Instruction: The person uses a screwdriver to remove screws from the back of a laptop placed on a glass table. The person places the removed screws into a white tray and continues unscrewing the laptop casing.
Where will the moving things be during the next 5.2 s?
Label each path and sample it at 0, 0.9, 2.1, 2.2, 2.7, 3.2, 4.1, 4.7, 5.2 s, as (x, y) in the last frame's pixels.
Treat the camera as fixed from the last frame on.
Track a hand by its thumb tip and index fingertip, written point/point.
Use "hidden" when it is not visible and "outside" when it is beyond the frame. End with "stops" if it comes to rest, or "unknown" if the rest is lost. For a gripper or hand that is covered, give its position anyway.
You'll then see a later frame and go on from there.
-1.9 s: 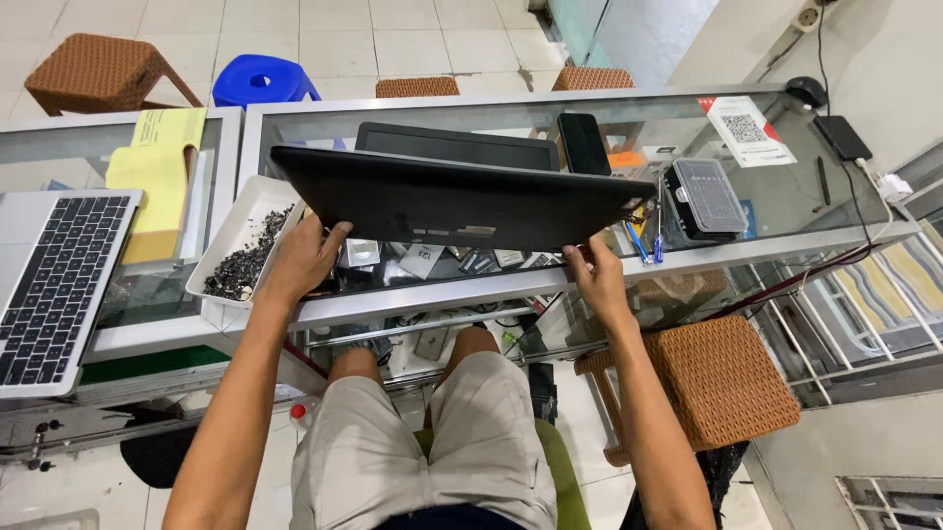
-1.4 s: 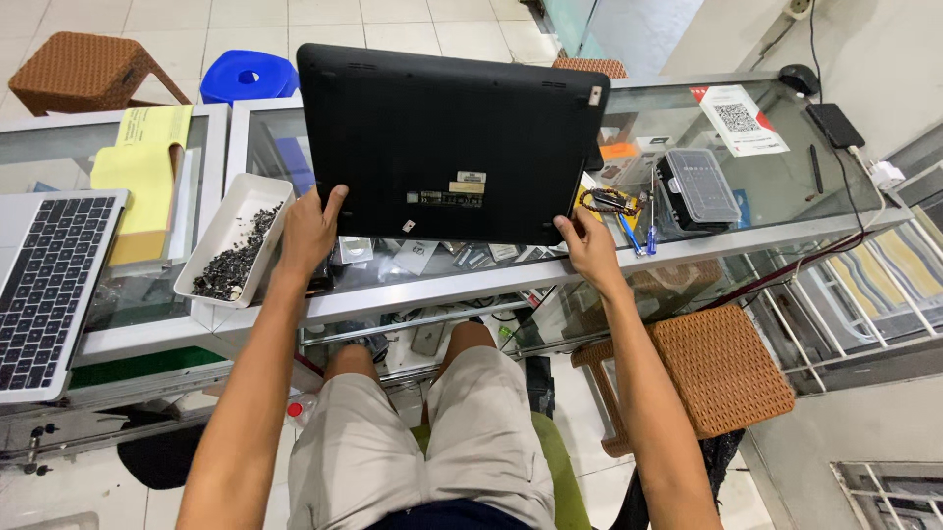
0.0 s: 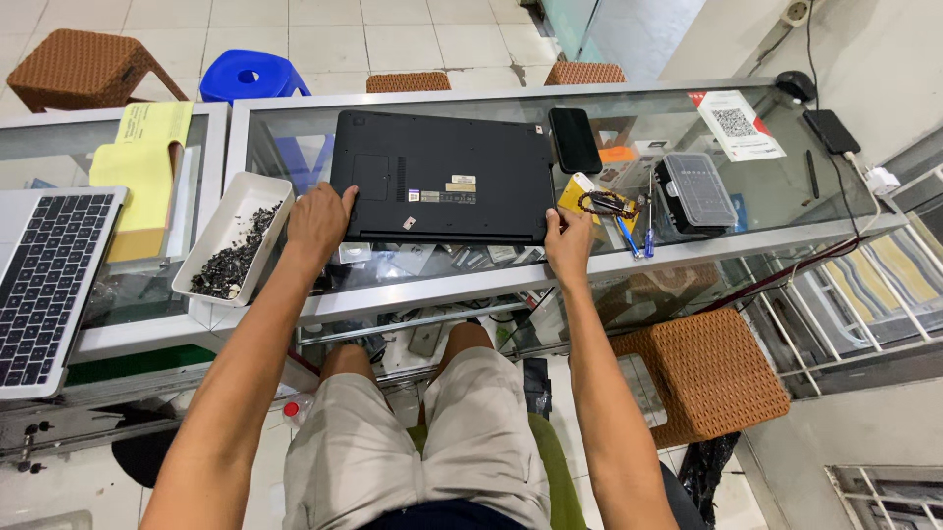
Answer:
blue-handled screwdriver: (650, 227) (649, 223) (407, 219) (406, 221) (409, 219) (408, 220) (394, 233) stops
left hand: (357, 190)/(330, 203) (371, 195)/(359, 185) (377, 206)/(377, 194) (376, 205)/(376, 195) (378, 205)/(385, 207) (343, 197)/(353, 195) (325, 198)/(334, 193) (324, 201)/(331, 196) (319, 204)/(328, 194)
right hand: (551, 208)/(557, 208) (646, 234)/(660, 238) (425, 241)/(431, 236) (424, 241)/(432, 235) (431, 240)/(438, 236) (427, 243)/(427, 240) (418, 251)/(417, 247) (417, 250)/(413, 249) (428, 246)/(420, 259)

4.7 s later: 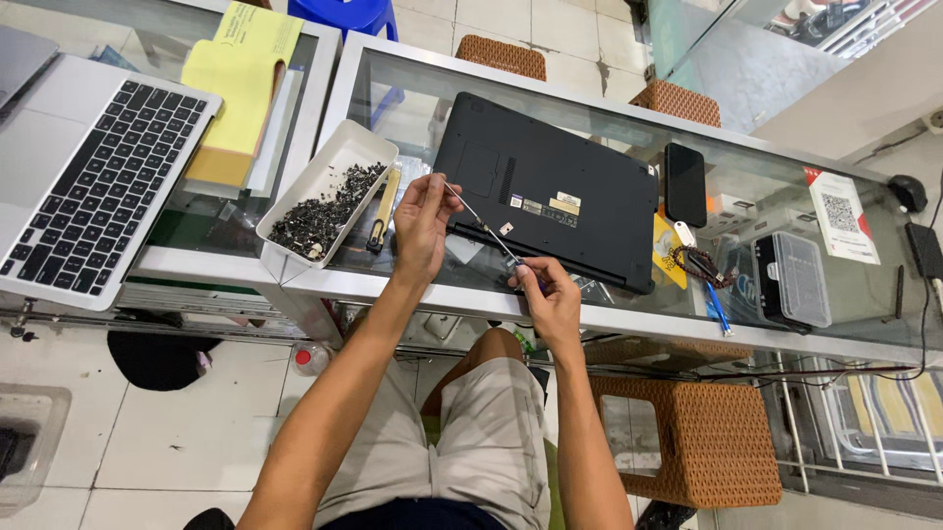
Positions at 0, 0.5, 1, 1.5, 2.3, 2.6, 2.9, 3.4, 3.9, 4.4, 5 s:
blue-handled screwdriver: (498, 243) (499, 237) (520, 200) (487, 176) (452, 152) (446, 154) (453, 148) (449, 152) (450, 144) stops
left hand: (436, 181)/(442, 177) (432, 185)/(443, 176) (437, 247)/(445, 212) (427, 241)/(436, 210) (444, 185)/(439, 162) (451, 167)/(444, 164) (460, 175)/(449, 152) (454, 173)/(447, 169) (437, 165)/(450, 157) (455, 171)/(452, 155) (446, 169)/(450, 151)
right hand: (522, 266)/(517, 263) (532, 264)/(519, 274) (546, 196)/(559, 191) (502, 173)/(510, 161) (460, 146)/(469, 124) (432, 127)/(484, 133) (447, 120)/(498, 122) (417, 123)/(490, 123) (457, 137)/(457, 117) (430, 122)/(482, 119) (455, 134)/(478, 128)

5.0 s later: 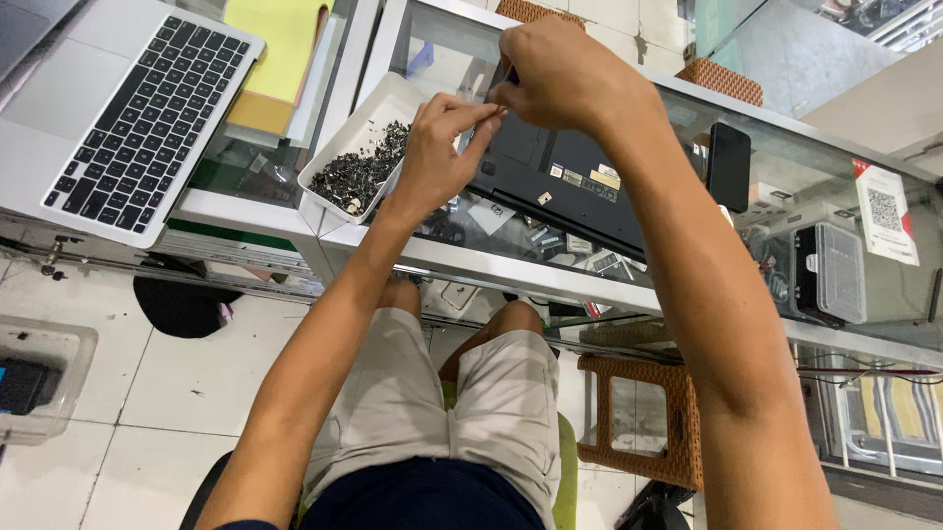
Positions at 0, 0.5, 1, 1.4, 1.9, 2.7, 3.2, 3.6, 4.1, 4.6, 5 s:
blue-handled screwdriver: (505, 100) (546, 121) (691, 248) (698, 261) (695, 261) (710, 322) (732, 346) (760, 342) (790, 305) (800, 255) (786, 240)
left hand: (497, 126)/(501, 108) (497, 170)/(500, 151) (597, 250)/(616, 235) (612, 261)/(619, 260) (613, 222)/(609, 218) (667, 228)/(672, 228) (684, 257)/(690, 254) (685, 292)/(691, 280) (674, 287)/(678, 278) (667, 281)/(684, 274) (762, 261)/(769, 248)
right hand: (507, 90)/(531, 84) (540, 105)/(608, 120) (708, 242)/(703, 259) (716, 253)/(710, 269) (740, 279)/(725, 292) (742, 358)/(720, 361) (750, 376)/(757, 378) (797, 365)/(807, 368) (810, 318)/(819, 311) (811, 252)/(812, 247) (795, 231)/(827, 238)

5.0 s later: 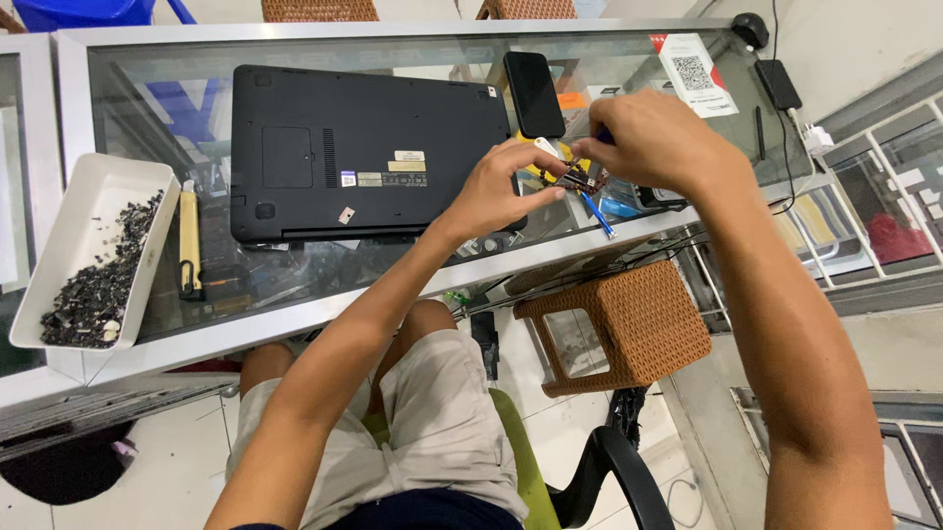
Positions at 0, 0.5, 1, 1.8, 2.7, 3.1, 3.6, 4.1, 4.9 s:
blue-handled screwdriver: (578, 159) (575, 161) (577, 162) (562, 169) (557, 162) (546, 240) (510, 300) (503, 324) (488, 275)
left hand: (562, 191)/(562, 176) (568, 174)/(575, 167) (537, 225)/(547, 186) (394, 249)/(408, 202) (355, 239)/(367, 205) (437, 284)/(429, 234) (434, 325)/(430, 305) (421, 338)/(429, 334) (361, 264)/(361, 261)
right hand: (579, 149)/(611, 142) (576, 142)/(614, 142) (558, 139)/(617, 152) (571, 169)/(590, 155) (564, 151)/(588, 146) (567, 244)/(567, 232) (541, 292)/(542, 284) (528, 317)/(528, 310) (524, 295)/(518, 292)

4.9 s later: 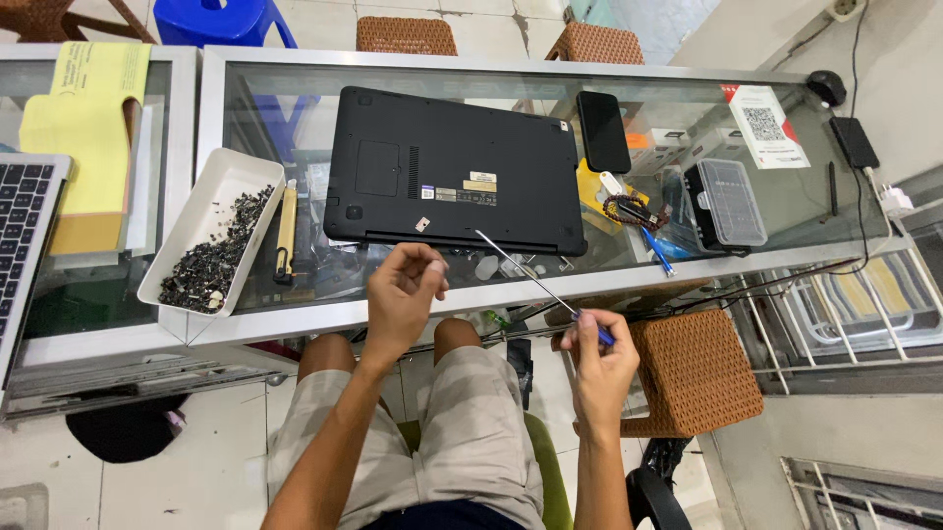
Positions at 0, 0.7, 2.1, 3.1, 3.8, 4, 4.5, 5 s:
blue-handled screwdriver: (550, 293) (565, 302) (611, 301) (571, 228) (544, 184) (548, 174) (553, 176) (548, 168)
left hand: (438, 266)/(438, 264) (469, 244)/(475, 226) (528, 244)/(540, 247) (509, 249)/(524, 232) (513, 215)/(515, 180) (547, 203)/(541, 186) (551, 200)/(537, 194) (541, 191)/(544, 183)
right hand: (583, 315)/(577, 312) (603, 333)/(596, 334) (651, 322)/(655, 329) (589, 224)/(599, 223) (538, 162)/(574, 170) (548, 170)/(561, 158) (530, 156)/(590, 164) (560, 172)/(560, 156)

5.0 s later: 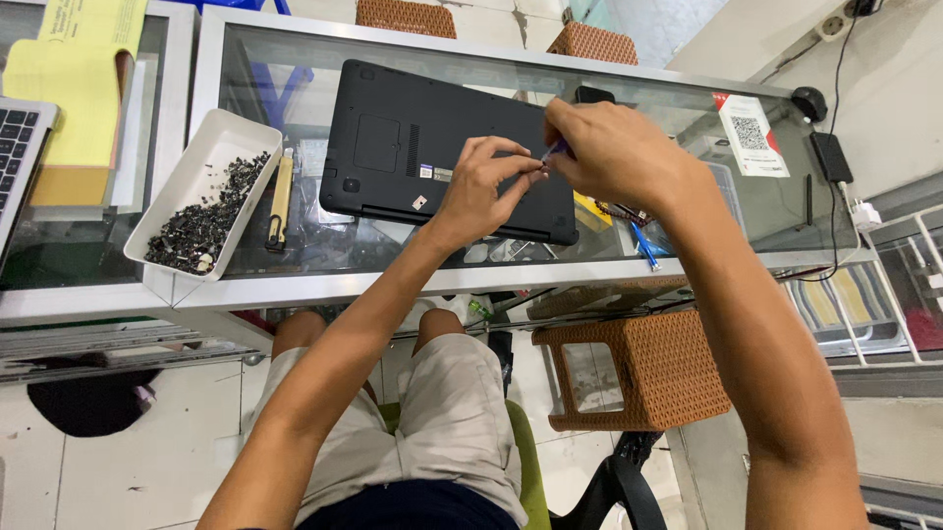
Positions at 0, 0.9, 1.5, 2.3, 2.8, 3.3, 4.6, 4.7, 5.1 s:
blue-handled screwdriver: (548, 155) (539, 172) (561, 203) (525, 244) (509, 260) (513, 267) (445, 164) (443, 158) (438, 142)
left hand: (539, 178)/(542, 170) (501, 205)/(510, 184) (508, 224)/(509, 198) (403, 188)/(408, 186) (433, 197)/(442, 194) (442, 203)/(448, 199) (421, 216)/(431, 202) (416, 220)/(430, 201) (438, 176)/(431, 153)
right hand: (560, 159)/(560, 144) (550, 152)/(566, 151) (587, 200)/(589, 201) (570, 256)/(564, 264) (548, 281)/(539, 287) (544, 292)/(546, 292) (454, 162)/(456, 150) (451, 153)/(453, 144) (436, 139)/(453, 126)

